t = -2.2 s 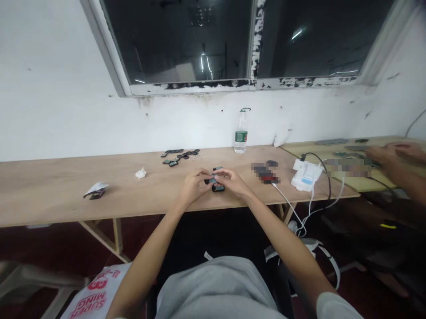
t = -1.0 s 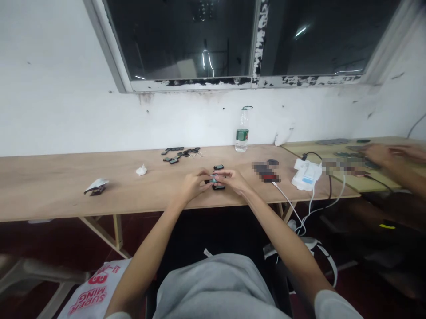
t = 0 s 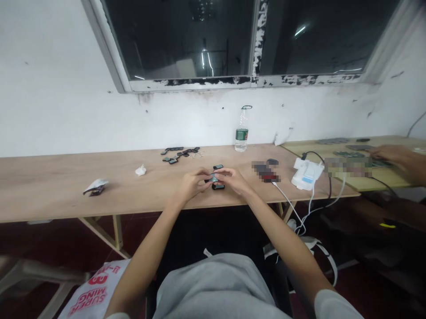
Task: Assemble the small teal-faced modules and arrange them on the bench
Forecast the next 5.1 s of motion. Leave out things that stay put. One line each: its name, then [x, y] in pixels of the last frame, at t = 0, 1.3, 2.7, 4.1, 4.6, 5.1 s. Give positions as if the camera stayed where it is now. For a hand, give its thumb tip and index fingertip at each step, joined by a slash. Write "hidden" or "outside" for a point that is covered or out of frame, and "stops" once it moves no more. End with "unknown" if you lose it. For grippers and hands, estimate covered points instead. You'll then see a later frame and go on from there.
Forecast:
small black teal-faced module: [212, 179] [217, 176] [214, 178] [220, 191] stops
left hand: [212, 181]/[213, 178] [206, 191]/[206, 189] [213, 181]/[212, 175] [219, 193]/[220, 188] [205, 183]/[207, 177] [200, 179]/[200, 174]

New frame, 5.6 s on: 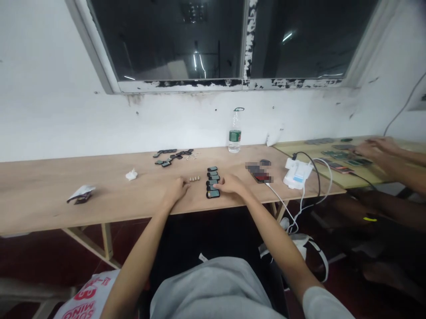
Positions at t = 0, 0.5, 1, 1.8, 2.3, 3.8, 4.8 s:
small black teal-faced module: [212, 188] [212, 186] [212, 179] [211, 183] [213, 189] stops
small black teal-faced module: [212, 183] [212, 183] [212, 183] [212, 183] [212, 183] [222, 179] [219, 181]
left hand: [189, 184]/[190, 185] [197, 188]/[199, 189] [205, 181]/[209, 178] [209, 186]/[208, 181] [213, 193]/[212, 189] unknown
right hand: [214, 187]/[223, 188] [213, 187]/[220, 188] [211, 178]/[213, 177] [210, 182]/[210, 181] [214, 183]/[215, 185] [221, 179]/[223, 177] [218, 180]/[219, 178]

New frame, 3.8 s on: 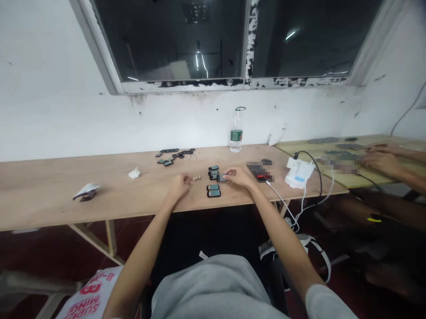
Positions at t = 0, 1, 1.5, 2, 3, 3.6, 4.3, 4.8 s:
small black teal-faced module: [222, 178] [219, 179] [215, 178] [212, 179] [214, 181] stops
small black teal-faced module: [214, 177] hidden hidden hidden hidden [223, 180] [221, 175] [212, 177]
right hand: [222, 178]/[224, 176] [219, 179]/[220, 177] [213, 177]/[215, 176] [211, 178]/[212, 177] [215, 179]/[216, 179] [223, 178]/[224, 181] [222, 175]/[222, 173] [211, 176]/[212, 175]

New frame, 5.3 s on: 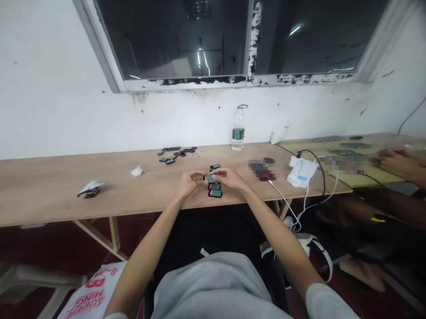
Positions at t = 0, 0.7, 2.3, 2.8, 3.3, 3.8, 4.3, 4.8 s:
left hand: [210, 183]/[206, 175] [219, 198]/[219, 185] [209, 164]/[210, 162] [209, 164]/[211, 162] [209, 169]/[205, 165] [205, 176]/[204, 172] [205, 174]/[205, 172] [205, 167]/[207, 164]
right hand: [211, 177]/[209, 176] [221, 176]/[218, 176] [211, 161]/[212, 161] [211, 164]/[212, 163] [210, 167]/[210, 166] [215, 166]/[214, 168] [217, 166]/[215, 165] [216, 166]/[217, 163]

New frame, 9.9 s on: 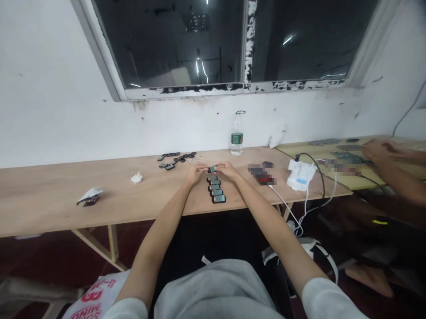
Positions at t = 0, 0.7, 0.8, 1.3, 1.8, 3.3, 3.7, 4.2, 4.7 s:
left hand: [207, 168]/[209, 168] [203, 178]/[203, 174] [204, 178]/[203, 174] [206, 172]/[204, 174] [208, 175]/[212, 171] [197, 175]/[195, 175] [199, 178]/[199, 175] [202, 178]/[202, 177] [205, 173]/[206, 168]
right hand: [213, 168]/[216, 166] [213, 174]/[212, 174] [213, 178]/[212, 178] [212, 176]/[214, 174] [211, 170]/[216, 168] [215, 174]/[217, 174] [215, 173]/[219, 175] [213, 184]/[220, 181] [212, 172]/[215, 171]

